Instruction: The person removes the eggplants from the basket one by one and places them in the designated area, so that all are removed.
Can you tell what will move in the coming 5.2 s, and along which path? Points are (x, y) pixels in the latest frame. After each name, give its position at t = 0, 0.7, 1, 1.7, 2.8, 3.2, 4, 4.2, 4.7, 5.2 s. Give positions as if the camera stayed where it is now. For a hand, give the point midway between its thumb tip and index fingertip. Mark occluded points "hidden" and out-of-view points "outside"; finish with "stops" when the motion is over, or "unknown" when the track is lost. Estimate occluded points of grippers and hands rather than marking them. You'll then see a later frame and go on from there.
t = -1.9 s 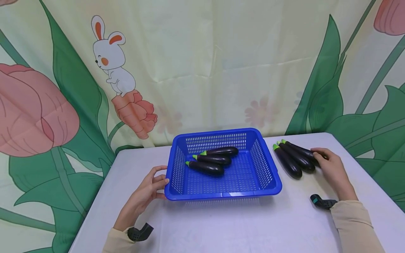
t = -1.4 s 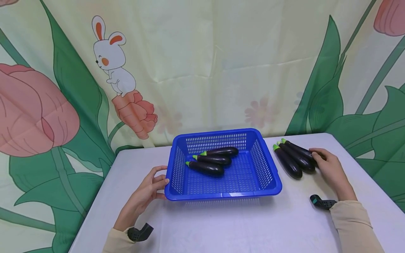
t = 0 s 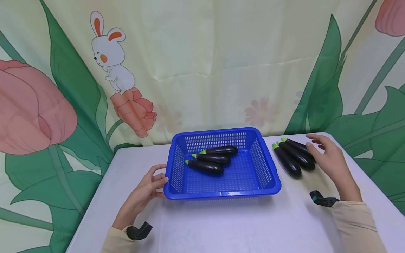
dark purple eggplant: (213, 159) (213, 159) (213, 159) (213, 159) (213, 159) (211, 159) (210, 160) (210, 159) (216, 158) (221, 156)
right hand: (311, 140) (275, 138) (257, 139) (226, 148) (214, 158) (215, 160) (216, 162) (217, 162) (222, 161) (228, 158)

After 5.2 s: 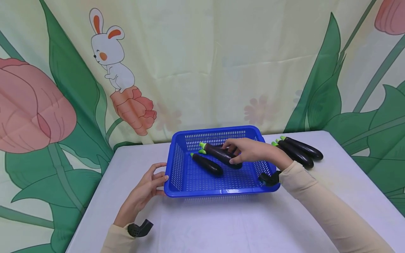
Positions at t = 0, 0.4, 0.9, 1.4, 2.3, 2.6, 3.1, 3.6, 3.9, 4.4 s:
dark purple eggplant: (221, 155) (228, 152) (244, 151) (270, 157) (300, 169) (305, 171) (308, 177) (307, 178) (307, 176) (311, 175)
right hand: (228, 157) (237, 155) (257, 154) (279, 159) (315, 172) (320, 174) (321, 179) (321, 178) (322, 176) (326, 175)

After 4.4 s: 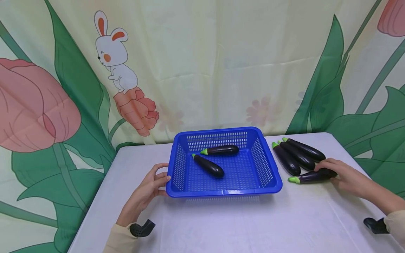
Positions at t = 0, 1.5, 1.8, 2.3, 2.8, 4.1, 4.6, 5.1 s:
right hand: (328, 176) (324, 166) (314, 161) (291, 152) (269, 149) (227, 148) (225, 150) (225, 151)

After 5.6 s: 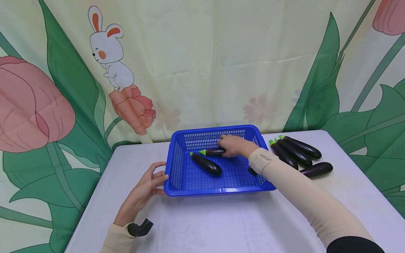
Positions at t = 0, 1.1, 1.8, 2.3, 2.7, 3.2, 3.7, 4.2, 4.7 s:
dark purple eggplant: (219, 152) (219, 151) (220, 149) (223, 147) (228, 149) (233, 144) (245, 148) (271, 155) (297, 167)
right hand: (223, 153) (225, 152) (228, 149) (231, 148) (235, 150) (239, 146) (252, 151) (276, 158) (304, 171)

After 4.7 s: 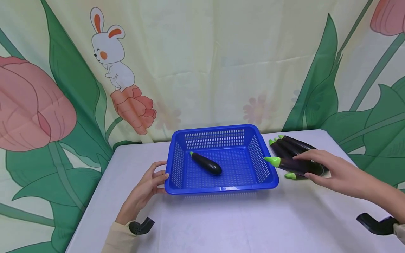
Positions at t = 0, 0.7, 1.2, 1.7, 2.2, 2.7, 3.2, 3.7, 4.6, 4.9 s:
dark purple eggplant: (296, 166) (315, 179) (320, 182) (317, 181) (316, 179) (315, 178) stops
right hand: (303, 169) (324, 183) (331, 185) (328, 183) (327, 181) (327, 178) (323, 176) (313, 165) (277, 153) (262, 152)

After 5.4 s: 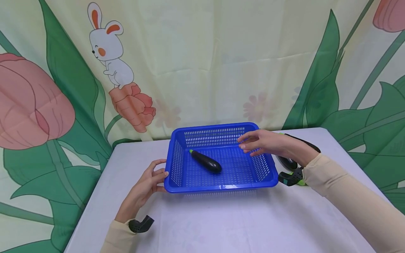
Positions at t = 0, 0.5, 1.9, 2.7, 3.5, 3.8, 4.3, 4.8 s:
dark purple eggplant: (206, 161) (206, 161) (206, 161) (203, 158) (199, 152) (205, 152) (224, 156) (245, 161)
right hand: (241, 146) (223, 149) (205, 159) (203, 159) (202, 154) (210, 153) (229, 154) (252, 159)

